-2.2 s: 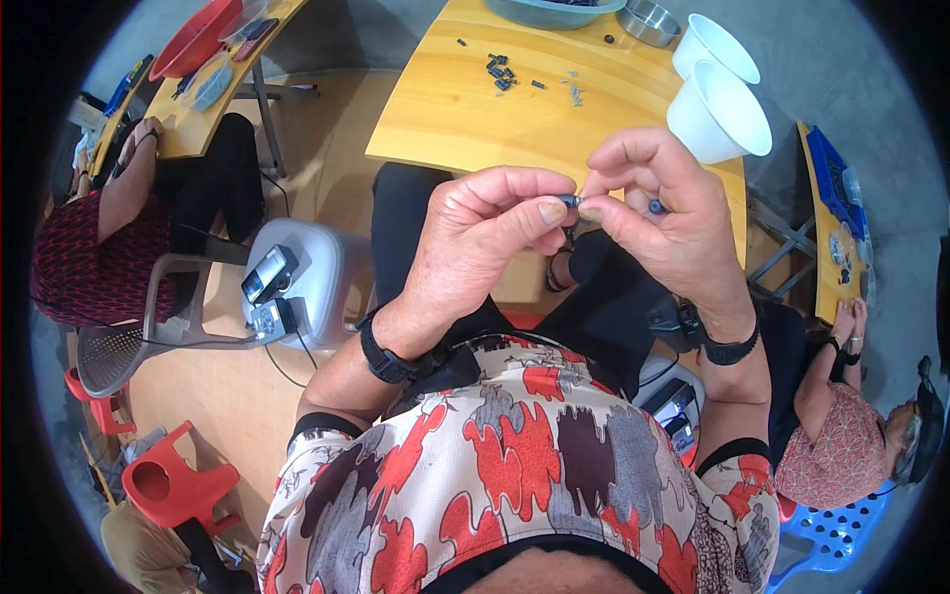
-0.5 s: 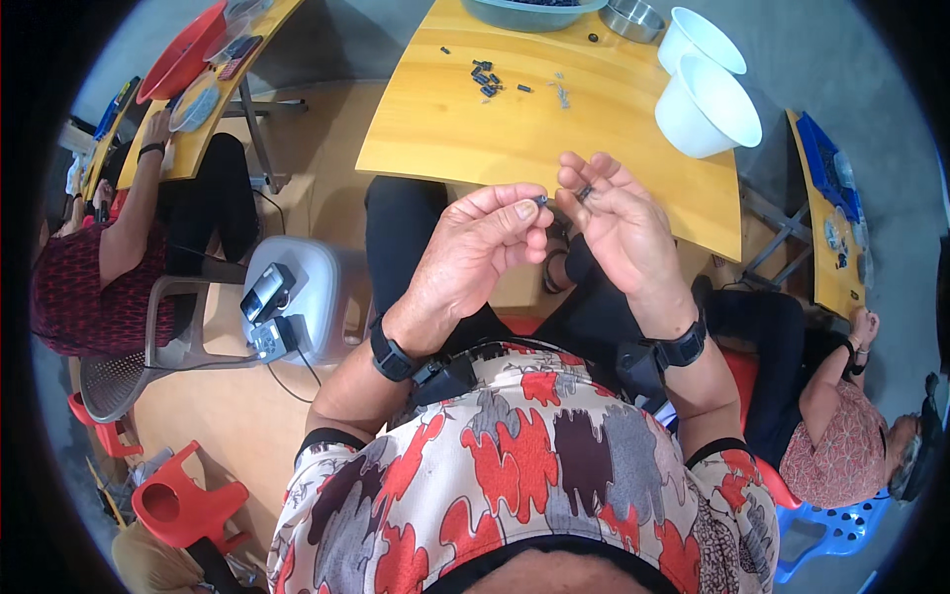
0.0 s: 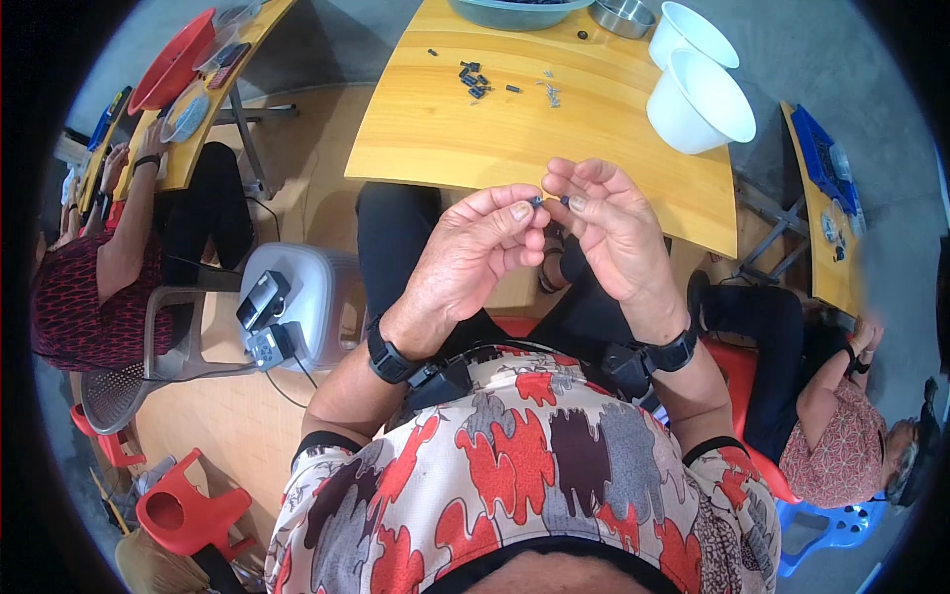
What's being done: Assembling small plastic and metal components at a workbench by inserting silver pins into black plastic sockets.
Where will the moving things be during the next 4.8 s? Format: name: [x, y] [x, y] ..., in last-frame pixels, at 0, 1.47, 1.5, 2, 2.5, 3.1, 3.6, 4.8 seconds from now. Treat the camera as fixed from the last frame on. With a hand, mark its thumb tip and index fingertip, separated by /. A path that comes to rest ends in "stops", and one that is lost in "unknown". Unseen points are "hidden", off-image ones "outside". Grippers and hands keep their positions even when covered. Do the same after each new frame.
small black plastic plug with pin: [536, 202] [510, 189] [508, 188] [521, 200] [525, 210] [528, 213] stops
black plastic socket: [566, 200] hidden hidden [558, 190] [536, 210] stops
left hand: [518, 207]/[534, 198] [490, 192]/[513, 187] [487, 191]/[510, 185] [503, 204]/[519, 195] [507, 213]/[523, 202] [515, 220]/[529, 207] [517, 225]/[536, 214] [513, 221]/[533, 215]
right hand: [580, 199]/[578, 174] [524, 240]/[522, 227] [524, 239]/[523, 225] [565, 198]/[551, 188] [547, 219]/[539, 203] [544, 210]/[531, 202] [555, 209]/[544, 201] [556, 211]/[547, 201]

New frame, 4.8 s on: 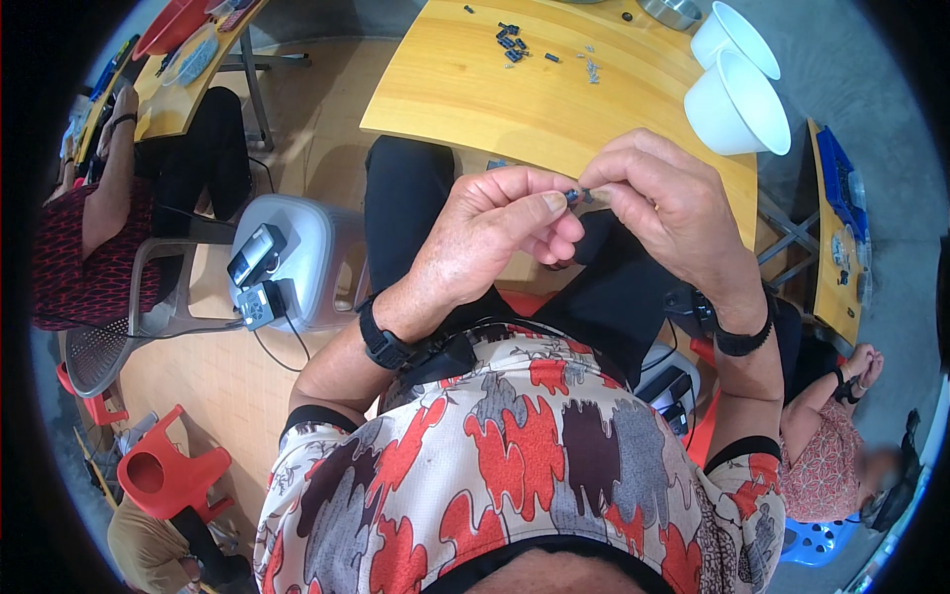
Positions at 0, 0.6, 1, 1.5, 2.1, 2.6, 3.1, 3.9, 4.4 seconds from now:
left hand: [554, 198]/[574, 194] [557, 205]/[571, 210] [566, 204]/[578, 206] [564, 195]/[586, 197] [566, 208]/[590, 207] [565, 212]/[588, 208] [568, 219]/[588, 202] [562, 209]/[581, 210] [559, 199]/[584, 206]
right hand: [604, 196]/[597, 183] [590, 207]/[576, 196] [595, 198]/[585, 190] [588, 190]/[592, 177] [604, 198]/[602, 181] [604, 199]/[596, 180] [607, 202]/[601, 187] [583, 202]/[577, 194] [564, 223]/[575, 181]

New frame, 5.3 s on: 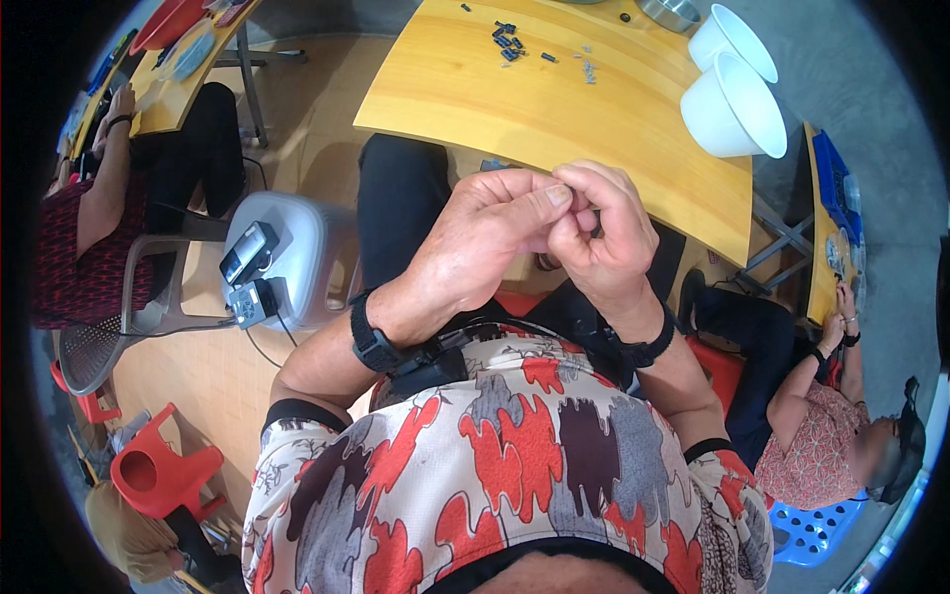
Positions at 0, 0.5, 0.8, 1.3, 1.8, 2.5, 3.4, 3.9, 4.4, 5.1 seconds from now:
small black plastic plug with pin: [571, 178] [573, 169] [571, 168] [566, 185] [567, 196] [757, 85] hidden hidden hidden hidden
black plastic socket: hidden hidden hidden [562, 198] [566, 208] [752, 88] hidden hidden hidden hidden
small pile of black plastic sockets: [508, 42] [508, 42] [508, 42] [508, 42] [508, 42] [508, 42] [508, 42] [508, 42] [508, 42] [535, 52]
left hand: [557, 193]/[581, 210] [562, 178]/[583, 198] [557, 177]/[580, 194] [546, 183]/[575, 204] [555, 197]/[577, 219] [545, 173]/[561, 185] [437, 36]/[453, 31] [452, 6]/[457, 1] [503, 33]/[514, 30] [526, 59]/[538, 44]
right hand: [559, 204]/[570, 172] [563, 193]/[569, 153] [557, 192]/[568, 151] [547, 205]/[565, 171] [545, 214]/[564, 182] [741, 95]/[754, 77] outside outside outside [545, 5]/[557, 5]

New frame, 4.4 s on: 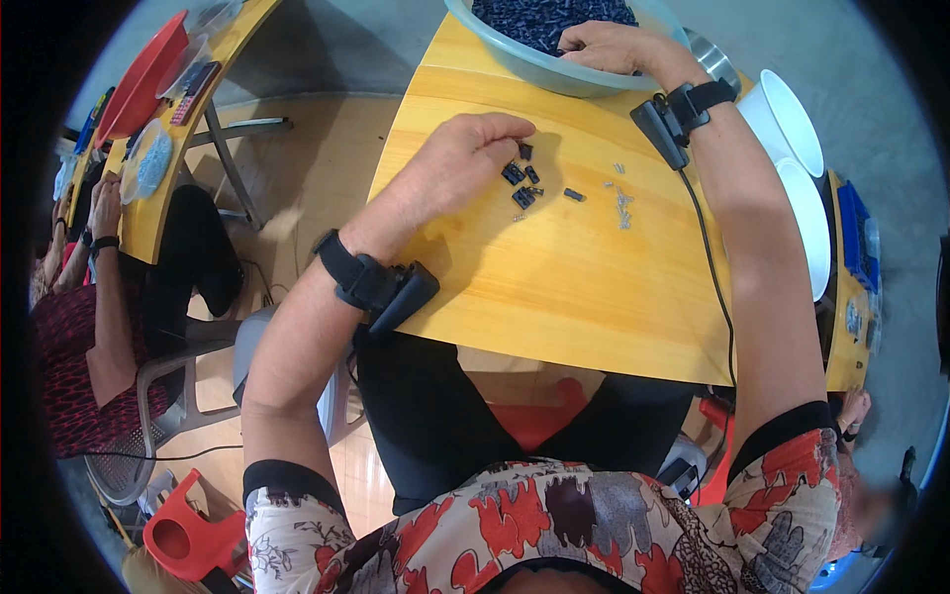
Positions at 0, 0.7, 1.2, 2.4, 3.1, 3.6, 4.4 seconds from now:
small pile of black plastic sockets: [521, 177] [558, 193] [563, 190] hidden hidden hidden hidden
handful of black plastic sockets: hidden hidden [616, 63] [545, 189] [548, 202] stops
left hand: [511, 148]/[524, 134] [546, 203]/[560, 171] [565, 278]/[585, 214] [491, 133]/[481, 80] [506, 164]/[528, 130] [503, 159]/[505, 120] [543, 364]/[536, 362]
right hand: [562, 62]/[565, 55] [560, 83]/[573, 78] [571, 47]/[596, 56] [548, 185]/[549, 162] [594, 184]/[578, 162] [635, 205]/[625, 176] [595, 407]/[596, 399]

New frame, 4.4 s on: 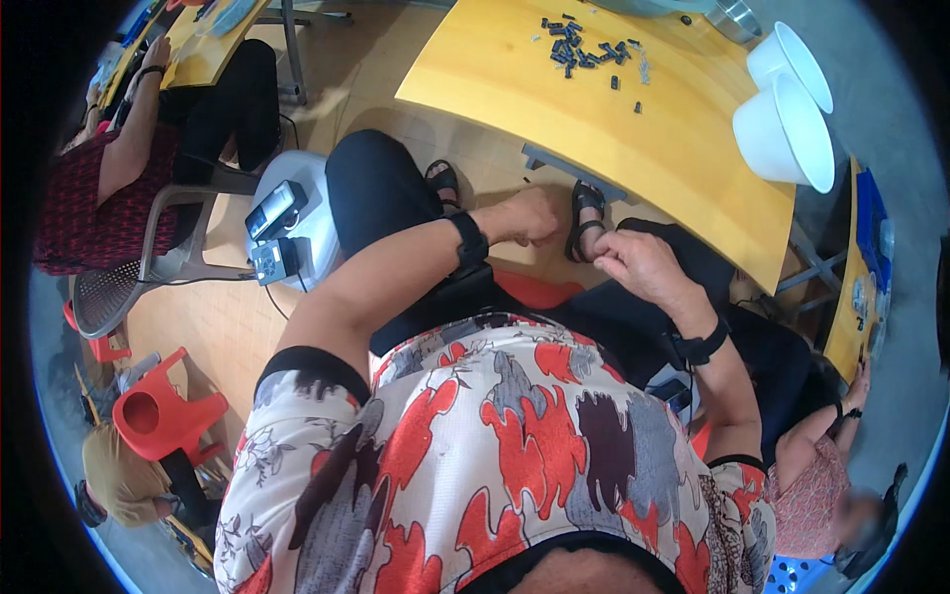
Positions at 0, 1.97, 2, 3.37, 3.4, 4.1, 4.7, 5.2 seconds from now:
small black plastic piece: hidden [535, 196] [535, 196] hidden hidden hidden hidden [521, 56]
left hand: [556, 231]/[550, 231] [541, 223]/[539, 223] [540, 224]/[539, 224] [519, 210]/[519, 206] [520, 209]/[519, 205] [507, 187]/[507, 191] [388, 97]/[393, 102] [514, 62]/[508, 66]
right hand: [603, 264]/[605, 257] [663, 286]/[663, 266] [663, 287]/[663, 267] [669, 304]/[670, 287] [669, 303]/[670, 286] [617, 243]/[617, 228] [611, 254]/[616, 245] [618, 245]/[619, 234]

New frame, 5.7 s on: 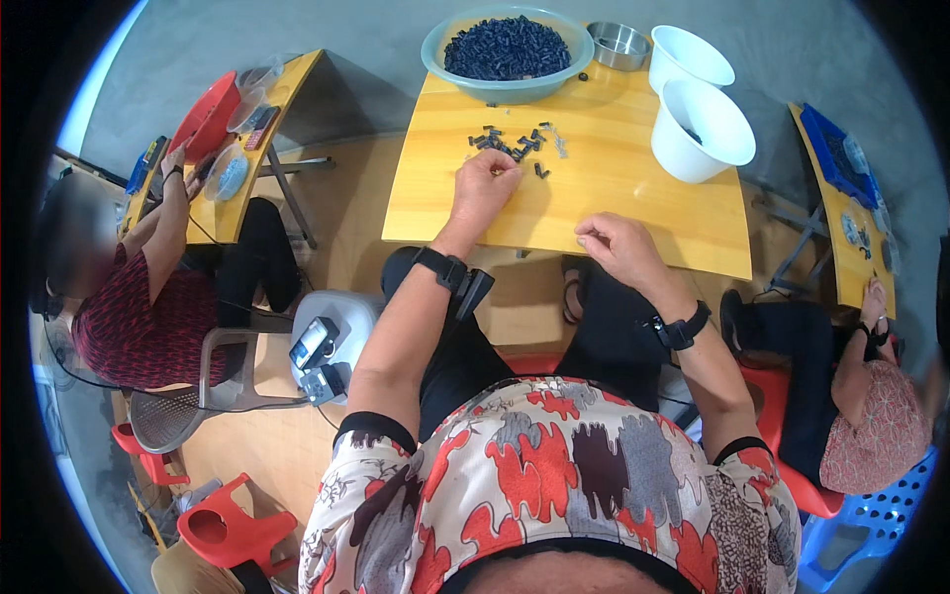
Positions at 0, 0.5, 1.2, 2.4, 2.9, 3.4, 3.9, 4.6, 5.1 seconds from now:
black plastic socket: hidden hidden hidden hidden [543, 206] [539, 226] [537, 222] [521, 228] [484, 208]
left hand: [513, 175]/[509, 176] [474, 191]/[478, 188] [481, 197]/[485, 194] [485, 201]/[487, 197] [539, 221]/[538, 204] [531, 241]/[532, 228] [525, 237]/[524, 220] [516, 242]/[521, 232] [485, 220]/[489, 213]
right hand: [583, 241]/[585, 238] [567, 204]/[569, 203] [527, 166]/[528, 162] [508, 150]/[512, 151] [561, 198]/[543, 201] [553, 229]/[542, 219] [551, 227]/[545, 222] [562, 202]/[563, 199] [566, 159]/[570, 155]

